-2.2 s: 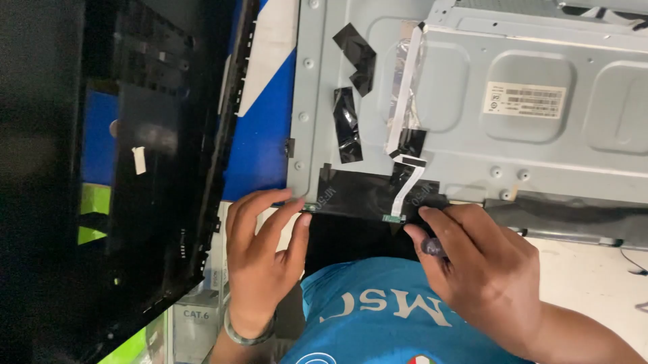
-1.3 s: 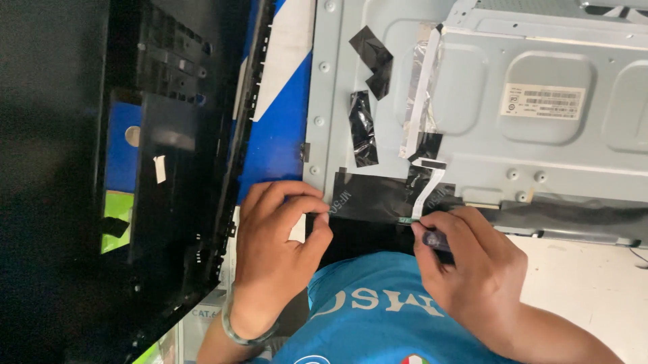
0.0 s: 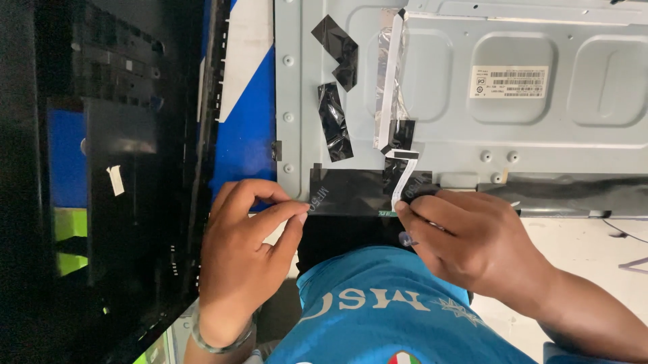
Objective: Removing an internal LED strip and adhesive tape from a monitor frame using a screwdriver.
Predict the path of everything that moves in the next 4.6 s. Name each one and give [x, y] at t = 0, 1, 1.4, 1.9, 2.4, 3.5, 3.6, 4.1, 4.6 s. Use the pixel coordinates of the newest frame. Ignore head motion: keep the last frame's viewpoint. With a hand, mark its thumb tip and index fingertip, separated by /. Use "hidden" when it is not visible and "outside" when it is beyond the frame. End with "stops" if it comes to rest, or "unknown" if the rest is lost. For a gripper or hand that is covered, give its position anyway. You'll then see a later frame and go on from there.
screwdriver with clear purple handle: [407, 239] [477, 167] [445, 142] [418, 139] [428, 172] [423, 181] [422, 180] [387, 156] [421, 184]
metal screwdriver shaft with red collar: hidden [424, 190] [410, 183] [398, 185] [396, 200] hidden hidden [390, 199] hidden
left hand: [298, 213]/[304, 204] [294, 213]/[305, 210] [296, 211]/[307, 211] [298, 209]/[306, 211] [294, 213]/[304, 214] [376, 213]/[380, 224] [377, 213]/[383, 222] [369, 215]/[374, 225] [372, 216]/[384, 225]
right hand: [415, 213]/[407, 212] [462, 158]/[455, 167] [439, 145]/[424, 153] [400, 145]/[413, 175] [419, 198]/[408, 182] [412, 206]/[405, 188] [411, 203]/[405, 188] [378, 179]/[380, 185] [412, 206]/[400, 191]

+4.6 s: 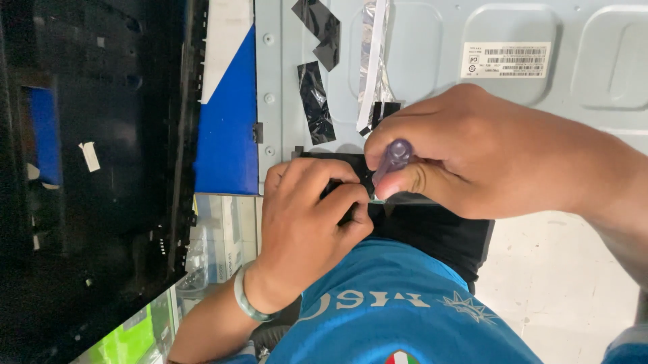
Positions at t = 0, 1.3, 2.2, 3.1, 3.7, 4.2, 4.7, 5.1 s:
screwdriver with clear purple handle: [393, 162] [422, 133] [416, 189] [444, 161] [541, 137] [457, 186] [464, 223] [468, 218]
metal screwdriver shaft with red collar: hidden [383, 159] [386, 180] [419, 159] [413, 189] [401, 209] [394, 223] [404, 217]
left hand: [351, 198]/[360, 207] [351, 196]/[359, 200] [354, 192]/[359, 203] [403, 200]/[398, 179] [390, 211]/[389, 193] [377, 211]/[393, 208] [390, 246]/[368, 200] [285, 204]/[285, 191]
right hand: [382, 185]/[372, 169] [377, 143]/[384, 158] [371, 197]/[386, 187] [395, 178]/[407, 168] [610, 109]/[506, 132] [439, 190]/[428, 186] [415, 233]/[420, 214] [417, 219]/[431, 218]

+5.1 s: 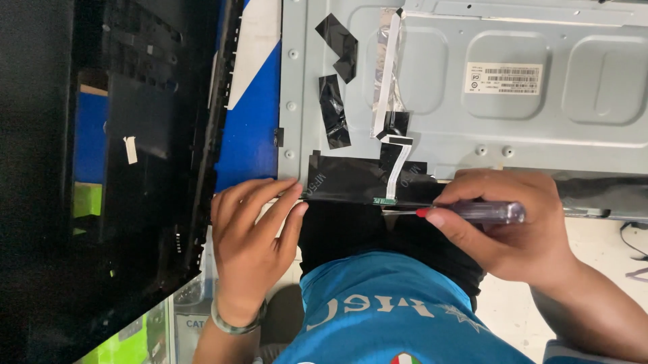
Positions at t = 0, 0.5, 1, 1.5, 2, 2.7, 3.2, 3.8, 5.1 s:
screwdriver with clear purple handle: [476, 212] [448, 215] [438, 187] [467, 194] [458, 180] [426, 146] [415, 205] [392, 223] [383, 221]
metal screwdriver shaft with red collar: [416, 212] [399, 206] [392, 198] [413, 197] [405, 186] [393, 179] hidden hidden hidden
left hand: [302, 202]/[303, 189] [297, 196]/[303, 188] [292, 196]/[302, 197] [293, 194]/[303, 193] [293, 195]/[303, 194] [292, 193]/[304, 192] [297, 196]/[301, 191] [284, 198]/[296, 181] [288, 198]/[295, 196]
right hand: [428, 214]/[441, 213] [405, 233]/[422, 208] [395, 197]/[412, 192] [429, 198]/[436, 197] [415, 191]/[429, 182] [388, 157]/[403, 163] [369, 215]/[396, 203] [409, 193]/[396, 205] [401, 213]/[402, 204]

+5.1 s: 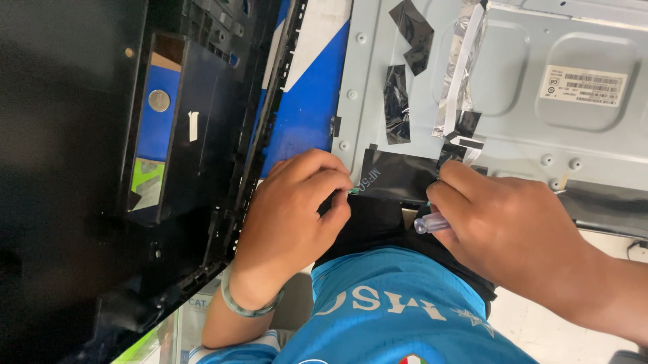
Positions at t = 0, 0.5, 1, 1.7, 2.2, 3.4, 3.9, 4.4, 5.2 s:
screwdriver with clear purple handle: [430, 223] [438, 212] [491, 226] [449, 229] [443, 238] [431, 232] [407, 203] [388, 208] [428, 251]
metal screwdriver shaft with red collar: hidden hidden hidden hidden hidden [382, 209] [366, 201] [371, 206] [378, 214]
right hand: [450, 217]/[454, 208] [450, 212]/[455, 207] [471, 209]/[472, 194] [450, 207]/[454, 207] [470, 216]/[465, 232] [390, 239]/[396, 211] [377, 220]/[379, 199] [361, 220]/[374, 214] [392, 251]/[389, 225]

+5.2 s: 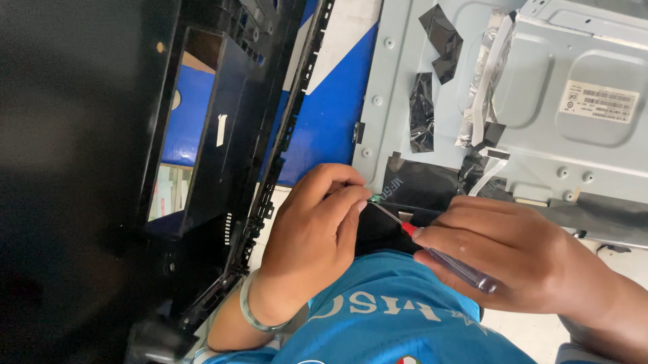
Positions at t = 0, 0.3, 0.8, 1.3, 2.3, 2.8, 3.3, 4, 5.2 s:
screwdriver with clear purple handle: [458, 265] [452, 244] [454, 141] [437, 114] [415, 172] [405, 137] [407, 154] [622, 278] [468, 235]
metal screwdriver shaft with red collar: [404, 225] [399, 216] [406, 177] [395, 165] [380, 192] [388, 180] hidden hidden hidden
left hand: [358, 200]/[370, 193] [357, 198]/[367, 195] [357, 195]/[366, 197] [356, 202]/[367, 203] [362, 199]/[369, 194] [366, 200]/[373, 196] [363, 201]/[373, 201] [382, 204]/[378, 198] [366, 198]/[369, 190]
right hand: [418, 263]/[417, 237] [418, 255]/[416, 221] [418, 161]/[420, 168] [402, 133]/[405, 149] [382, 200]/[390, 188] [380, 170]/[387, 177] [377, 185]/[391, 189] [587, 241]/[586, 218] [485, 219]/[470, 207]

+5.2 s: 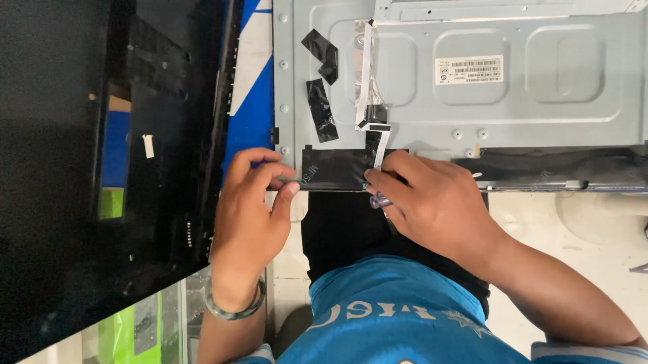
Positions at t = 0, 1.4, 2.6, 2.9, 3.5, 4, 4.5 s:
screwdriver with clear purple handle: [380, 201] [483, 259] [461, 254] [412, 249] [398, 234] [410, 234] [407, 232]
left hand: [290, 185]/[292, 179] [303, 197]/[294, 195] [391, 167]/[378, 169] [383, 173]/[376, 175] [375, 170]/[367, 177] [389, 171]/[377, 175] [381, 170]/[369, 175]
right hand: [394, 185]/[373, 175] [466, 232]/[459, 225] [439, 234]/[428, 232] [426, 229]/[397, 198] [431, 213]/[391, 191] [423, 223]/[388, 189] [419, 210]/[393, 189]

